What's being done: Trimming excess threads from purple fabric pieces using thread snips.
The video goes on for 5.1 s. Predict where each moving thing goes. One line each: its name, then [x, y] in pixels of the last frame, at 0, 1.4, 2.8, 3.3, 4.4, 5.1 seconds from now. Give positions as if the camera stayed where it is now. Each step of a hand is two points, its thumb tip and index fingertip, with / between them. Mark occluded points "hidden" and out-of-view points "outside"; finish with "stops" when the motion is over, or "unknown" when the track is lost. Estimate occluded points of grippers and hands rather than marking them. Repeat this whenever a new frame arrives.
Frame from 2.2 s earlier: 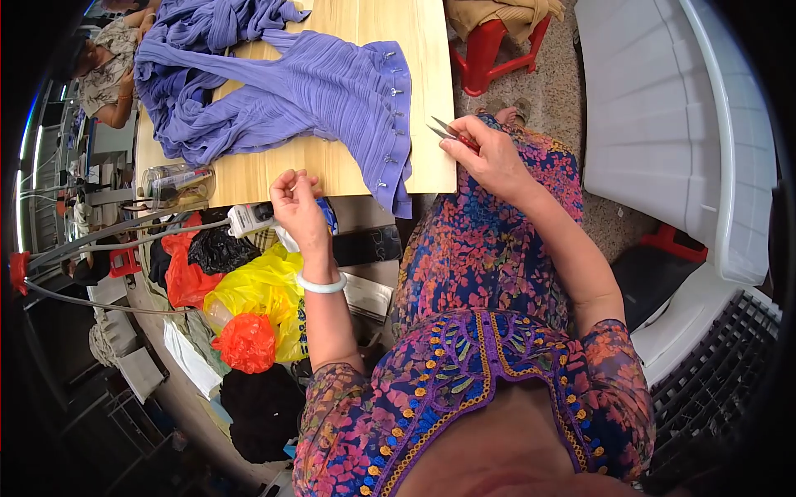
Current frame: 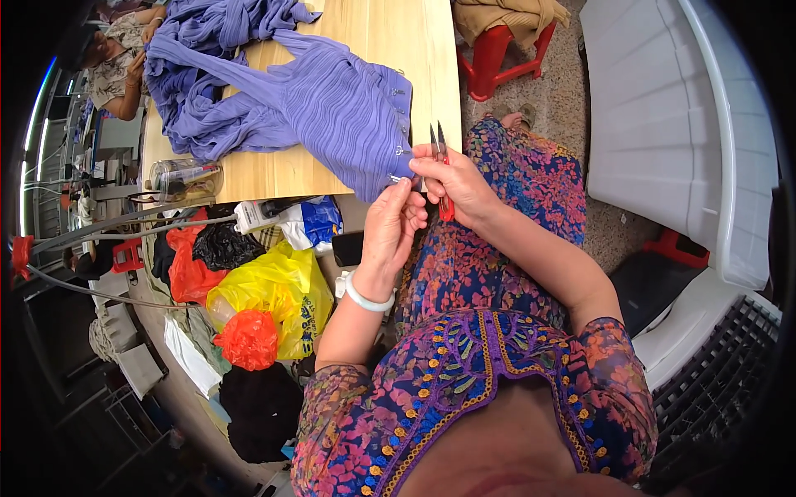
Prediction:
red-handled thread snips: [443, 164] [409, 189] [433, 141] [420, 163] [405, 191] [394, 194]
left hand: [401, 181]/[417, 184] [378, 194]/[378, 196] [374, 164]/[371, 163] [388, 191]/[381, 193] [379, 193]/[380, 195] [380, 196]/[378, 198]
right hand: [415, 161]/[414, 155] [410, 204]/[420, 191] [405, 146]/[413, 127] [398, 170]/[405, 170] [411, 195]/[403, 205] [396, 196]/[400, 208]

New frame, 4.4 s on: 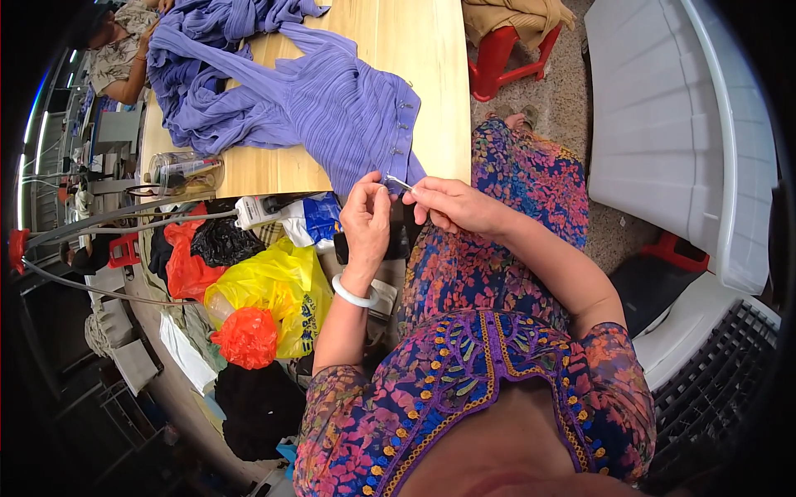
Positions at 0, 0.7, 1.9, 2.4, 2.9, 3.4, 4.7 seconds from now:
red-handled thread snips: [410, 189] [399, 192] [434, 153] [431, 156] [425, 156] [410, 155] [420, 140]
left hand: [383, 190]/[384, 192] [384, 193]/[382, 196] [390, 161]/[383, 160] [388, 161]/[380, 162] [376, 158]/[373, 161] [379, 156]/[376, 158] [369, 134]/[361, 144]
right hand: [416, 193]/[408, 203] [401, 194]/[404, 206] [428, 159]/[423, 160] [424, 169]/[434, 151] [423, 170]/[428, 148] [413, 168]/[414, 148] [409, 151]/[418, 136]

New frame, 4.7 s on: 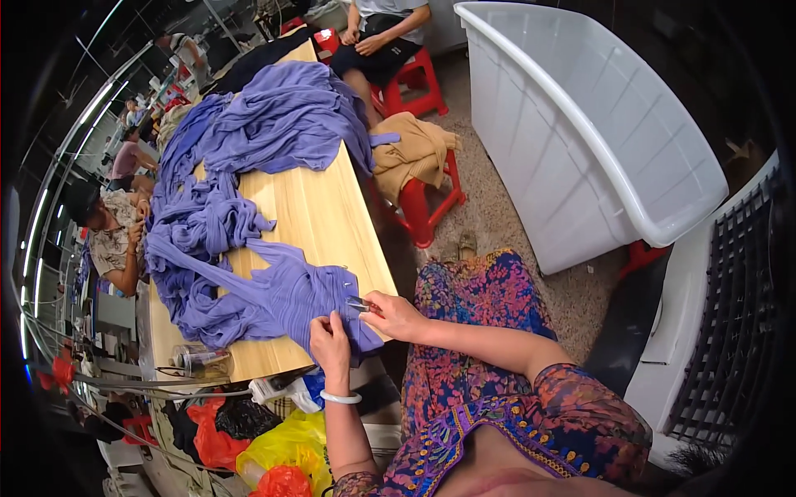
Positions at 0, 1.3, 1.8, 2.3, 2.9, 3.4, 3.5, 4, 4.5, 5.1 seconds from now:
purple pleated garment with metal fasteners: [296, 293] [289, 312] [295, 318] stops
red-handled thread snips: [368, 307] [368, 311] [382, 314] [387, 321] [383, 325] [381, 318] [383, 322] [389, 349] [386, 351] [391, 327]
left hand: [333, 314]/[330, 323] [345, 363]/[343, 367] [355, 370]/[354, 376] [352, 347]/[350, 347] [363, 333]/[367, 343] [356, 339]/[362, 345] [355, 339]/[361, 343] [353, 340]/[357, 339] [355, 345]/[358, 343] [340, 343]/[341, 333]
right hand: [363, 318]/[367, 305] [348, 317]/[356, 306] [363, 328]/[363, 312] [374, 338]/[372, 324] [377, 339]/[373, 325] [375, 334]/[373, 322] [376, 332]/[378, 322] [381, 344]/[378, 357] [376, 342]/[375, 356] [386, 326]/[385, 336]

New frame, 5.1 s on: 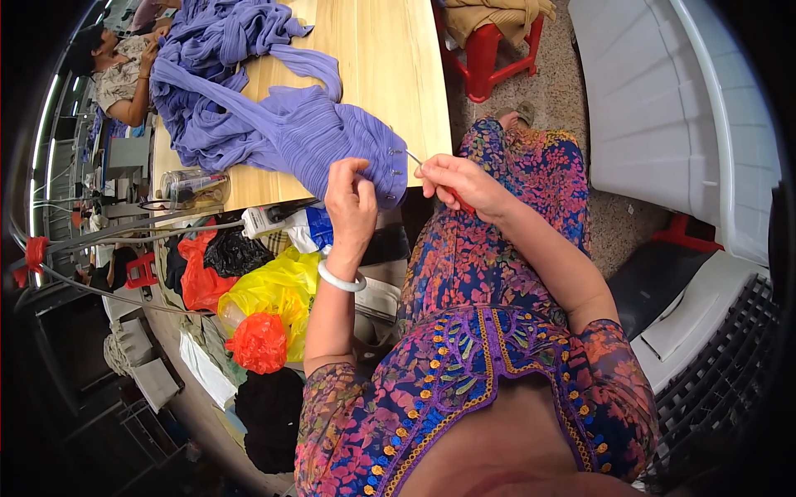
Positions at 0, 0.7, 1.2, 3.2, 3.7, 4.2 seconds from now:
red-handled thread snips: [430, 173] [423, 168] [424, 165] [409, 174] [427, 154] [427, 154]
left hand: [361, 178]/[365, 165] [387, 165]/[374, 168] [379, 168]/[374, 169] [369, 167]/[372, 169] [388, 195]/[395, 198] [337, 193]/[339, 210]
right hand: [424, 169]/[419, 181] [419, 173]/[419, 179] [416, 175]/[425, 164] [408, 184]/[409, 167] [420, 169]/[427, 153] [419, 163]/[425, 155]

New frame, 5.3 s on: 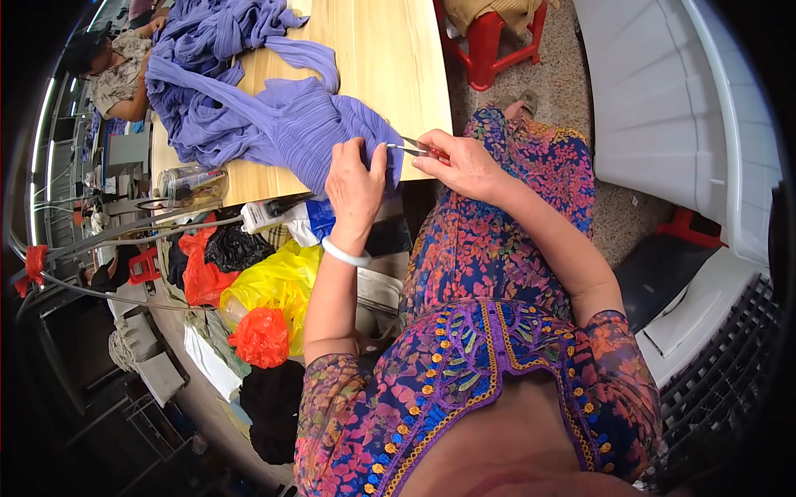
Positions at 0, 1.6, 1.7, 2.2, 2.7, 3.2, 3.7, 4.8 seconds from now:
red-handled thread snips: [428, 150] [433, 109] [435, 108] [431, 119] [413, 114] [408, 141] [401, 142] [425, 132]
left hand: [375, 148]/[365, 145] [392, 157]/[381, 152] [392, 154]/[381, 149] [382, 138]/[380, 137] [377, 138]/[383, 143] [378, 138]/[383, 143] [383, 142]/[387, 145] [392, 151]/[383, 129]
right hand: [420, 162]/[425, 148] [404, 112]/[401, 104] [405, 112]/[401, 105] [402, 120]/[399, 113] [413, 119]/[416, 117] [410, 147]/[413, 161] [406, 147]/[409, 162] [412, 145]/[414, 122]

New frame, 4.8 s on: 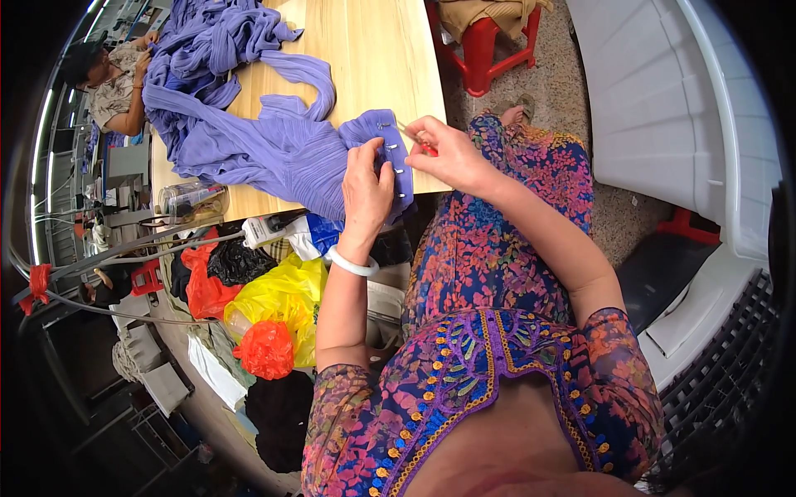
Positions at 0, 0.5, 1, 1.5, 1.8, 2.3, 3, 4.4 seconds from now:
red-handled thread snips: [422, 144] [398, 151] [409, 137] [406, 121] [400, 122] [418, 137] [406, 153] [416, 112]
left hand: [389, 165]/[381, 142] [386, 156]/[382, 158] [384, 151]/[386, 155] [389, 156]/[386, 152] [395, 151]/[390, 146] [381, 147]/[383, 149] [381, 149]/[383, 150] [384, 116]/[370, 128]
right hand: [409, 158]/[410, 134] [399, 157]/[400, 127] [400, 147]/[404, 121] [402, 134]/[401, 113] [393, 138]/[391, 116] [413, 149]/[415, 130] [408, 164]/[409, 145] [401, 122]/[410, 113]

